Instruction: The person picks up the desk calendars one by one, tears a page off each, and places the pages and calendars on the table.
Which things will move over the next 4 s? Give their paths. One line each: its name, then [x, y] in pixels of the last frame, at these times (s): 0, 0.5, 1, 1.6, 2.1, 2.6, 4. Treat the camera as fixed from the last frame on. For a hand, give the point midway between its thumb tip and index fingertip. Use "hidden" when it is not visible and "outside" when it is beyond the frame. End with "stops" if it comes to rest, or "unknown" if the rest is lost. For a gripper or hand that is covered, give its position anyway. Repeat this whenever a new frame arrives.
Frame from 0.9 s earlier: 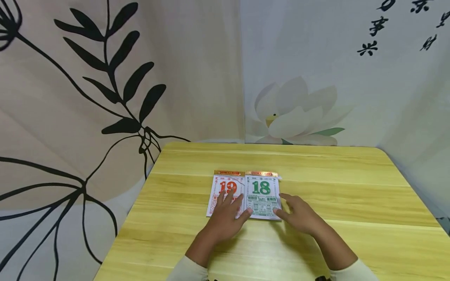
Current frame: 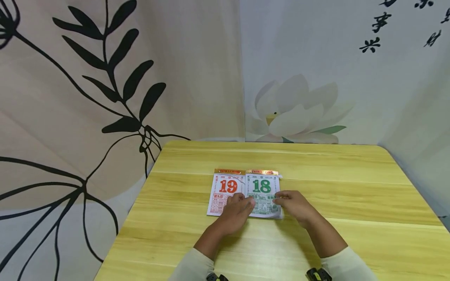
left hand: [250, 202] [250, 198] [250, 200] [248, 199] [248, 197] [241, 176] [237, 165]

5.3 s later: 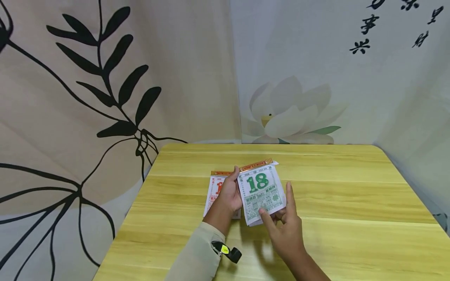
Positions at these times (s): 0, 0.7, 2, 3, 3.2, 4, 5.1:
green 18 calendar page: [262, 194] [262, 191] [261, 184] [259, 180] [260, 180] [261, 178] [317, 165]
right hand: [268, 196] [245, 212] [248, 191] [255, 185] [255, 186] [268, 180] [321, 168]

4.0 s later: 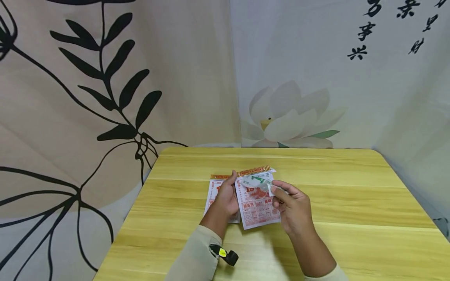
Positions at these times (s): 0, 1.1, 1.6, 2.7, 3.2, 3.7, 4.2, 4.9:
tear-off desk calendar with gold binding: [258, 199] [257, 197] [270, 200] [284, 205] stops
green 18 calendar page: [260, 182] [317, 169] [320, 178] [325, 194] [327, 197] [323, 195] stops
left hand: [234, 170] [233, 171] [247, 173] [269, 179] [269, 174] [265, 168] [253, 163] [223, 166]
right hand: [268, 184] [320, 172] [319, 175] [309, 197] [306, 199] [310, 199] [307, 198] [270, 197]

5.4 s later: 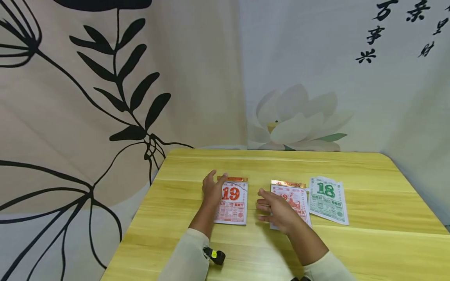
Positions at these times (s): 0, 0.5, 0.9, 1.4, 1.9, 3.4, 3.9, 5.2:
tear-off desk calendar with gold binding: [231, 201] [229, 200] [231, 201] [233, 199] [233, 201] [239, 200] [241, 201] [236, 192]
red 19 calendar page: [231, 202] [229, 202] [231, 202] [233, 201] [232, 202] [239, 201] [241, 203] [236, 193]
left hand: [216, 171] [217, 183] [217, 184] [217, 180] [221, 181] [217, 172] [219, 174] [212, 169]
right hand: [255, 192] [248, 192] [245, 192] [246, 191] [245, 190] [247, 185] [248, 185] [239, 203]

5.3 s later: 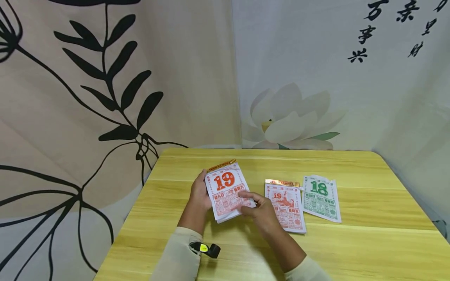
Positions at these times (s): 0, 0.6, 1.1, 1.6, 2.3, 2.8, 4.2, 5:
red 19 calendar page: [229, 193] [230, 190] [230, 188] [228, 187] [233, 186] [233, 187] [239, 177] [268, 161]
right hand: [234, 201] [242, 188] [238, 189] [237, 188] [220, 203] [219, 204] [234, 189] [269, 169]

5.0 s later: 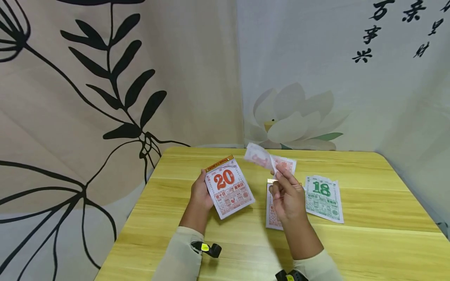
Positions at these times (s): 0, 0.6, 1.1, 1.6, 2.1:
tear-off desk calendar with gold binding: [229, 187] [225, 192] [219, 197] [216, 197] [215, 197]
red 19 calendar page: [271, 161] [279, 166] [264, 176] [256, 188] [251, 194]
right hand: [272, 169] [268, 172] [253, 182] [244, 192] [233, 203]

